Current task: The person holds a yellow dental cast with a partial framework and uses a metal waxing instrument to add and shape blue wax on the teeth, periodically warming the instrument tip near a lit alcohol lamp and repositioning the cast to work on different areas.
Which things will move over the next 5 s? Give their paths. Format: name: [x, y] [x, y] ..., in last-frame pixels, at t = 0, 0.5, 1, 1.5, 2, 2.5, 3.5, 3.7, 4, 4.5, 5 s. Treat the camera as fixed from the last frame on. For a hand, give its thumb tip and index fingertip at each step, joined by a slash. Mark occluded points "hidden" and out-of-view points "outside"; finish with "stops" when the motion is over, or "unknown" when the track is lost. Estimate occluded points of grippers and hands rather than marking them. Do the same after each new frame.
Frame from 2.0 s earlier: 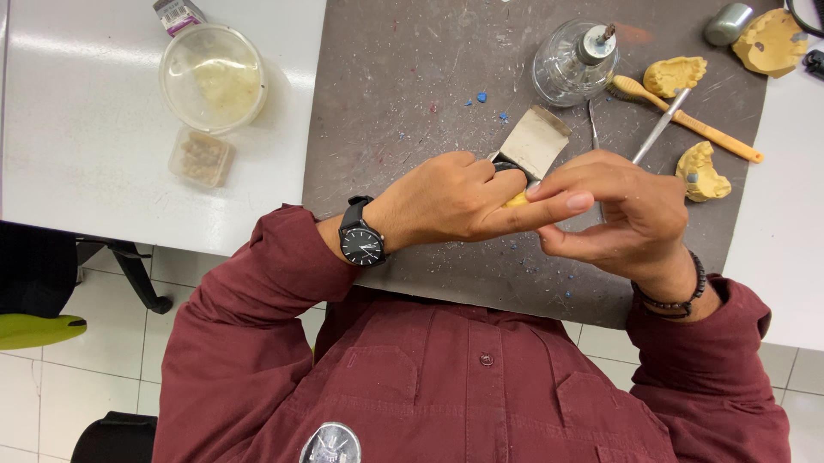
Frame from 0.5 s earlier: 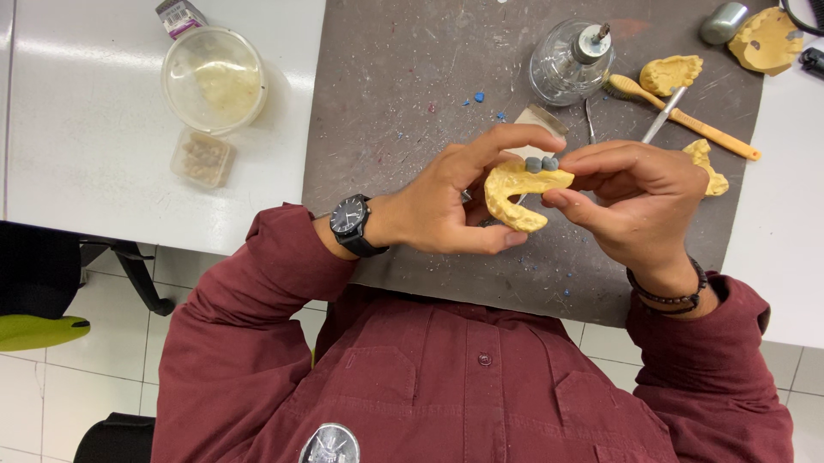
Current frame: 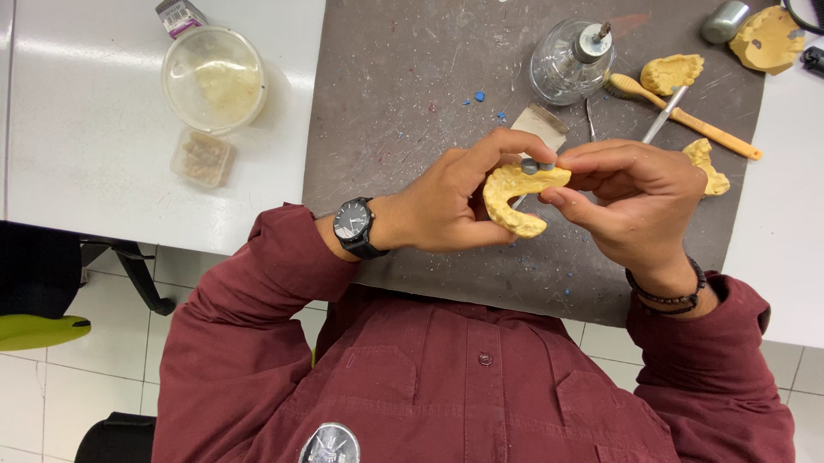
yellow dental cast with blue wax teeth: [512, 190] [512, 186] [511, 168] [527, 170] [513, 157] [536, 143] [532, 167] [533, 168] [535, 163] stops
small blue wax crown: [546, 165] [547, 159] [546, 153] [559, 144] [511, 129] [522, 120] [518, 160] [516, 162] [518, 157] stops
left hand: [524, 231]/[546, 151] [528, 226]/[537, 131] [525, 224]/[526, 111] [525, 227]/[537, 96] [528, 195]/[522, 96] [513, 163]/[504, 108] [523, 187]/[529, 144] [524, 185]/[529, 146] [522, 192]/[527, 131] [514, 179]/[525, 133] [512, 178]/[523, 136]
right hand: [551, 191]/[566, 161] [550, 188]/[568, 159] [548, 181]/[561, 158] [562, 161]/[572, 131] [538, 174]/[554, 156] [568, 164]/[556, 143] [542, 179]/[551, 159] [541, 180]/[552, 158] stops

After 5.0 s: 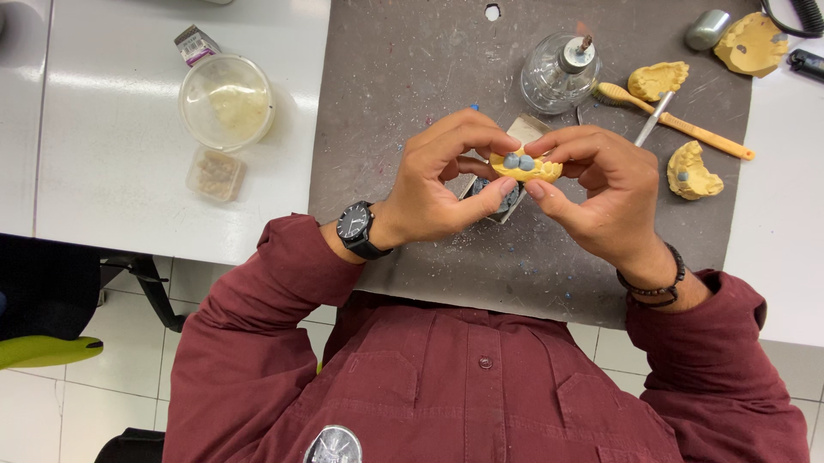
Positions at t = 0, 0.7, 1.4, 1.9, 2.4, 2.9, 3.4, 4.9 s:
yellow dental cast with blue wax teeth: [527, 167] [522, 149] [531, 140] [531, 154] [528, 146] [517, 145] [511, 134] [518, 174]
small blue wax crown: [511, 161] [513, 130] [549, 153] [543, 158] [538, 163] [526, 161] hidden hidden
left hand: [506, 184]/[514, 144] [497, 158]/[482, 86] [489, 155]/[520, 116] [496, 175]/[518, 143] [491, 169]/[517, 137] [488, 160]/[508, 127] [494, 174]/[515, 148] [498, 171]/[525, 152]
right hand: [531, 183]/[547, 159] [531, 175]/[538, 156] [518, 192]/[511, 163] [528, 196]/[513, 196] [519, 199]/[506, 200] [524, 196]/[522, 192] [511, 175]/[543, 151] [518, 205]/[540, 154]

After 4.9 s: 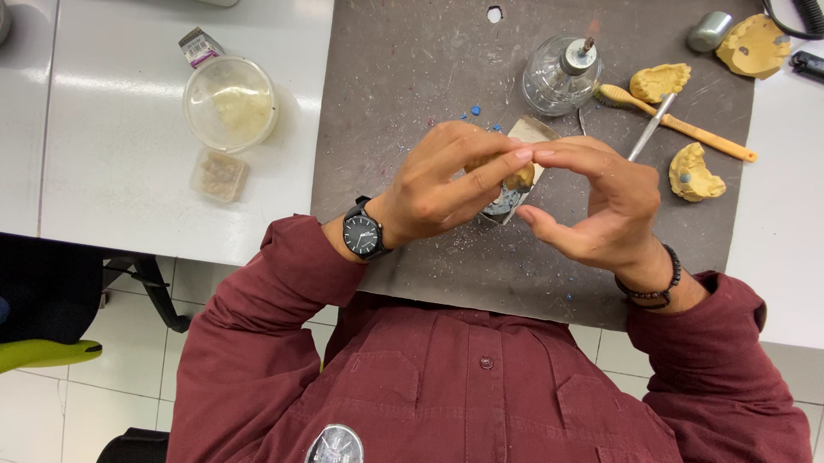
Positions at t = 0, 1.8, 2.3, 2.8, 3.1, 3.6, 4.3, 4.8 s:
yellow dental cast with blue wax teeth: [520, 175] [553, 160] [554, 158] [554, 158] [554, 158] [548, 159] [533, 161] [529, 159]
small blue wax crown: hidden [537, 178] [539, 175] [540, 176] [541, 175] [533, 178] [522, 153] [520, 154]
left hand: [500, 172]/[527, 152] outside unknown
right hand: [520, 206]/[542, 155] [520, 194]/[569, 134] [522, 190]/[572, 129] [522, 193]/[571, 130] [521, 190]/[572, 128] [517, 190]/[567, 132] [527, 174]/[560, 142] [528, 174]/[557, 144]

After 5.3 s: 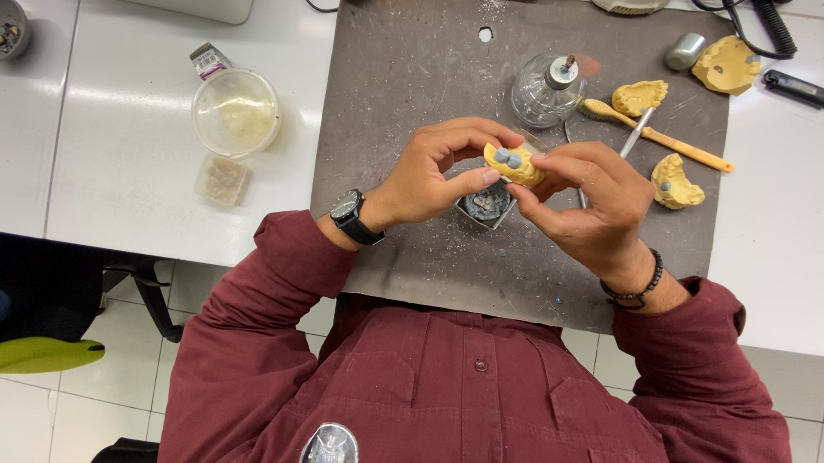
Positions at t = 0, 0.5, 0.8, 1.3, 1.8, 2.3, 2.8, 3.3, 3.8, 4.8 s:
yellow dental cast with blue wax teeth: [512, 165] [511, 153] [512, 153] [505, 169] [498, 177] [504, 159] [478, 128] [491, 148] [489, 146] [480, 139]
small blue wax crown: [502, 156] [498, 149] [505, 152] [494, 159] [465, 133] [439, 109] stops
thin metal waxing instrument: [581, 193] [581, 193] [581, 193] [581, 193] [581, 193] [581, 193] [581, 193] [581, 172] [583, 180] [627, 158]
left hand: [492, 175]/[508, 156] [501, 182]/[512, 140] [507, 185]/[521, 119] [488, 168]/[498, 147] [455, 123]/[450, 115] [490, 177]/[510, 107] [487, 156]/[481, 75] [504, 178]/[504, 102] [502, 176]/[499, 102] [491, 169]/[478, 93]
right hand: [514, 184]/[538, 153] [513, 183]/[536, 156] [514, 182]/[535, 158] [511, 188]/[530, 162] [509, 197]/[524, 174] [511, 189]/[526, 168] [579, 204]/[608, 199] [576, 191]/[582, 155] [578, 181]/[584, 154] [614, 111]/[610, 102]

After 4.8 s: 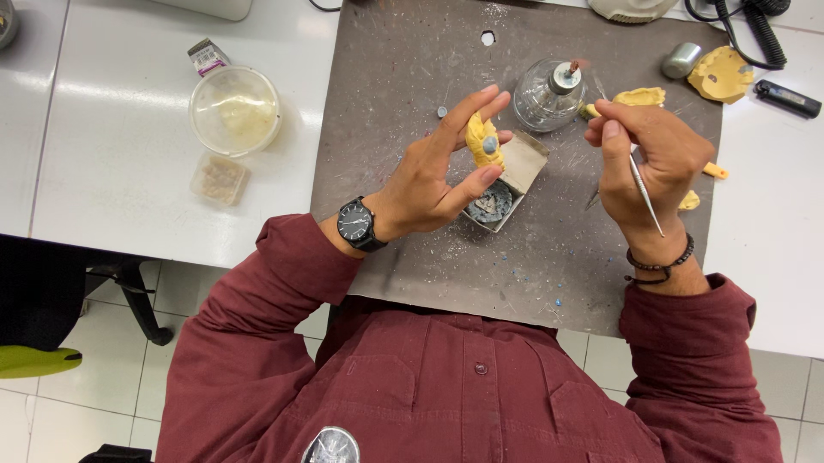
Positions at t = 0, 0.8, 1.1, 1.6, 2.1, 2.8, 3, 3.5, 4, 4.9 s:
yellow dental cast with blue wax teeth: [483, 141] [502, 164] [493, 148] [484, 148] [486, 141] [460, 111] [458, 110] [462, 112] [485, 136] [500, 170]
thin metal waxing instrument: [633, 163] [609, 146] [610, 146] [609, 144] [610, 144] [613, 185] [581, 212] [561, 210] [643, 193] [616, 217]
left hand: [493, 172]/[482, 96] [513, 194]/[516, 127] [503, 177]/[496, 102] [488, 169]/[499, 96] [481, 158]/[498, 98] [474, 132]/[465, 63] [470, 129]/[461, 64] [473, 133]/[462, 72] [496, 163]/[494, 103] [512, 193]/[516, 147]
right hand: [614, 117]/[610, 108] [583, 112]/[603, 117] [586, 113]/[603, 116] [584, 110]/[603, 115] [584, 111]/[601, 114] [556, 168]/[572, 168] [530, 206]/[549, 209] [513, 200]/[534, 202] [588, 189]/[595, 182] [566, 186]/[587, 201]

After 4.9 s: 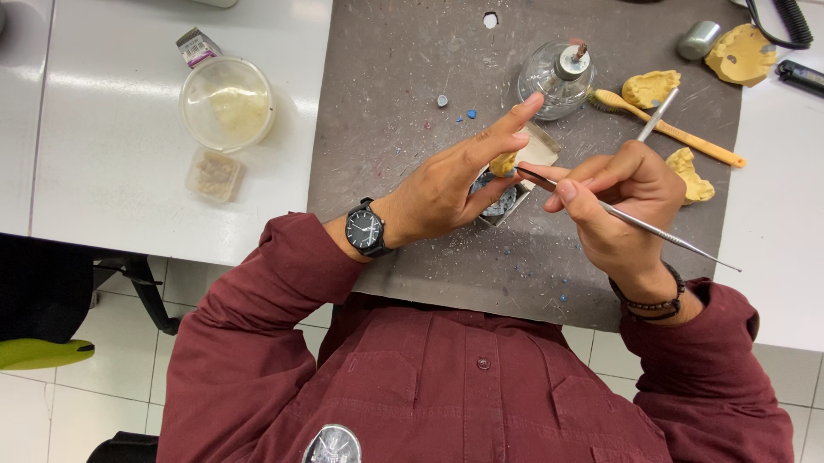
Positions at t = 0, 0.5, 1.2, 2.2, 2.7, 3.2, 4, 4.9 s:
yellow dental cast with blue wax teeth: [503, 162] [503, 161] [499, 157] [493, 142] [492, 144] [492, 144] [479, 126] [497, 149]
thin metal waxing instrument: [627, 217] [624, 216] [652, 206] [624, 123] [622, 125] [623, 126] [569, 215] [624, 207]
left hand: [516, 186]/[520, 138] [517, 186]/[520, 136] [515, 181]/[516, 128] [512, 168]/[510, 105] [512, 169]/[507, 107] [510, 170]/[503, 110] [498, 150]/[485, 87] [515, 175]/[514, 115]
right hand: [573, 179]/[595, 193] [569, 179]/[592, 195] [589, 155]/[611, 160] [600, 90]/[610, 91] [599, 91]/[609, 92] [599, 91]/[610, 92] [523, 200]/[538, 197] [565, 187]/[584, 182]

